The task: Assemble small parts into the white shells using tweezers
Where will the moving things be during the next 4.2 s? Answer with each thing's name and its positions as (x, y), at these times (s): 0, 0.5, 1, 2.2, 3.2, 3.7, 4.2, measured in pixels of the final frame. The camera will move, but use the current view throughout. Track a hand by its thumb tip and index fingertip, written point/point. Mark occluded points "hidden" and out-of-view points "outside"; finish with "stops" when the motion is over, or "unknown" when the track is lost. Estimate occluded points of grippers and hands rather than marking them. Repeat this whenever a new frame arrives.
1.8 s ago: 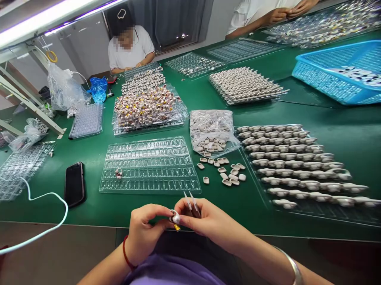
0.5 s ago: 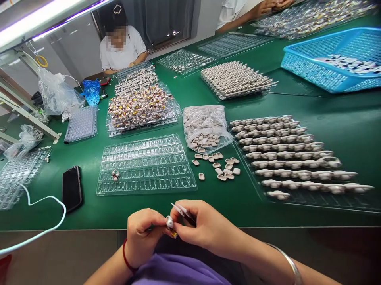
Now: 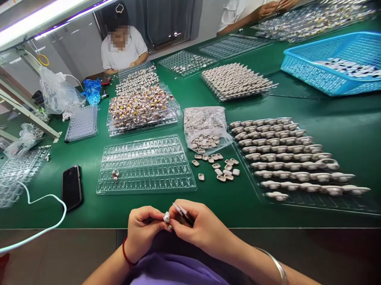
white-tipped tweezers: (184, 215) (185, 212) (176, 208) (188, 213) (179, 221) (188, 233) (192, 231)
white earbud shell with wired parts: (167, 218) (169, 220) (160, 212) (160, 212) (160, 218) (168, 228) (170, 227)
left hand: (172, 225)/(167, 223) (180, 235)/(172, 217) (157, 212)/(163, 210) (158, 211)/(162, 209) (158, 218)/(159, 214) (166, 222)/(160, 211) (167, 227)/(162, 222)
right hand: (169, 222)/(173, 227) (178, 219)/(175, 224) (172, 214)/(158, 204) (173, 216)/(164, 213) (175, 211)/(162, 212) (174, 220)/(166, 229) (176, 221)/(169, 232)

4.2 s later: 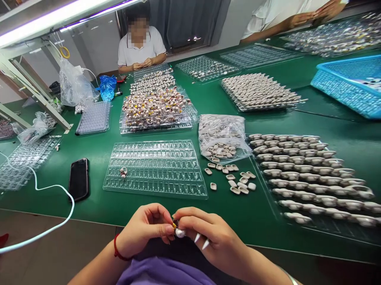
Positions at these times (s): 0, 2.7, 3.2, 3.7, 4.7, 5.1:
white-tipped tweezers: (204, 238) hidden (179, 226) (178, 220) (181, 222) (220, 188)
white earbud shell with wired parts: (179, 230) hidden (156, 212) (158, 211) (157, 210) (161, 210)
small white cover cap: (213, 186) (213, 186) (213, 186) (213, 186) (213, 186) (204, 196)

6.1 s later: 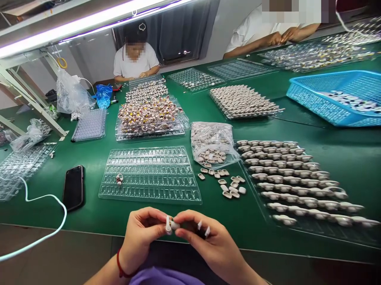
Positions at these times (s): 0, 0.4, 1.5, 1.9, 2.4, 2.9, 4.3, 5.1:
white-tipped tweezers: (203, 230) (203, 232) (202, 230) (207, 231) (201, 227) (216, 254) hidden (202, 222)
white earbud shell with wired parts: (169, 225) (172, 223) (177, 224) (179, 230) (188, 230) (196, 247) (310, 227) (310, 227)
white earbud shell with wired parts: (120, 179) (120, 179) (120, 179) (120, 179) (120, 179) (120, 179) (120, 179) (176, 220)
left hand: (173, 230)/(167, 221) (175, 228)/(171, 220) (178, 231)/(173, 224) (181, 238)/(173, 232) (179, 234)/(179, 228) (185, 240)/(187, 230) (120, 178)/(123, 179) (170, 228)/(170, 218)
right hand: (175, 228)/(174, 226) (177, 224)/(175, 224) (177, 227)/(176, 229) (177, 237)/(184, 240) (181, 230)/(180, 232) (188, 238)/(179, 248) unknown

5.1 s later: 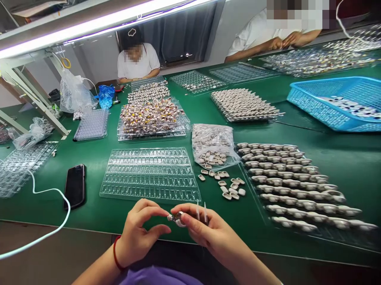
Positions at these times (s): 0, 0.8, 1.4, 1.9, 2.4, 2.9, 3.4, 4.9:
white-tipped tweezers: (202, 221) (203, 227) (203, 237) (204, 244) (212, 252) (213, 234) (200, 237) (197, 221)
white earbud shell with wired parts: (177, 219) (173, 221) (174, 222) (175, 225) (176, 230) (177, 220) (173, 216) (175, 224)
left hand: (171, 226)/(171, 217) (172, 224)/(174, 218) (173, 224)/(177, 223) (173, 224)/(178, 219) (173, 229)/(184, 221) (177, 222)/(180, 219) (169, 219)/(171, 215) (169, 224)/(178, 223)
right hand: (180, 214)/(171, 215) (181, 221)/(172, 215) (181, 225)/(176, 223) (183, 228)/(175, 228) (185, 232)/(178, 235) (186, 218)/(180, 219) (177, 221)/(175, 223) (174, 224)/(177, 223)

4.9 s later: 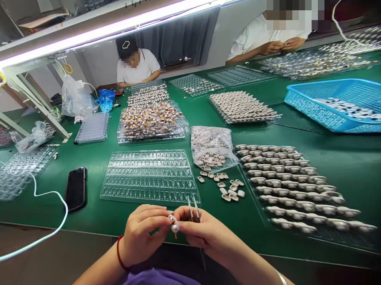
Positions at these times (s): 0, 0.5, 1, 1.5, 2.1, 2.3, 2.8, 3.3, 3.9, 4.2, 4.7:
white-tipped tweezers: (196, 222) (194, 225) (188, 223) (191, 226) (188, 230) (187, 223) (184, 223) (172, 218) (192, 224) (191, 229) (173, 221)
white earbud shell with wired parts: (174, 225) (174, 223) (172, 223) (171, 225) (169, 229) (172, 228) (169, 222) (163, 219) stops
left hand: (169, 226)/(177, 224) (171, 228)/(177, 220) (173, 229)/(173, 225) (173, 229)/(172, 231) (171, 232)/(171, 235) (173, 237)/(174, 230) (169, 224)/(171, 221) (160, 219)/(165, 218) (159, 218)/(166, 218) (160, 219)/(165, 219) (159, 220)/(163, 219)
right hand: (173, 225)/(176, 224) (170, 223)/(174, 229) (171, 221)/(176, 233) (175, 228)/(174, 235) (174, 232)/(176, 239) (176, 231)/(174, 229) (177, 223)/(169, 222) (177, 218)/(167, 220) (179, 226)/(170, 227) (178, 231)/(167, 222) (183, 225)/(169, 218)

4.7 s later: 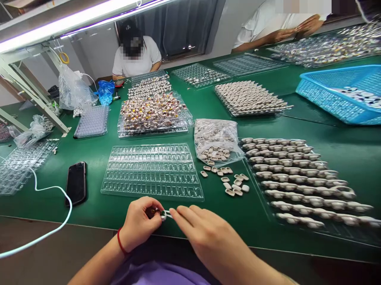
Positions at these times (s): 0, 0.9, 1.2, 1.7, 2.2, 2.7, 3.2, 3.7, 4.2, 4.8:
white-tipped tweezers: (174, 215) (198, 233) (199, 235) (201, 240) (194, 227) (182, 218) (180, 218) stops
white earbud shell with wired parts: (163, 215) (177, 228) (177, 228) (176, 229) (173, 222) (162, 208) (165, 213) (165, 212) (165, 214) (165, 210)
left hand: (160, 214)/(163, 213) (172, 221)/(169, 220) (174, 229)/(170, 224) (178, 227)/(169, 216) (175, 222)/(172, 218) (166, 212)/(161, 209) (167, 217)/(163, 214) (166, 216)/(163, 214) (168, 217)/(163, 212) (167, 215)/(161, 208)
right hand: (185, 219)/(170, 212) (188, 224)/(179, 232) (188, 224)/(182, 234) (186, 230)/(177, 231) (182, 221)/(172, 219) (182, 220)/(165, 204) (184, 217)/(171, 211) (183, 217)/(171, 213) (183, 220)/(171, 214) (181, 220)/(170, 214)

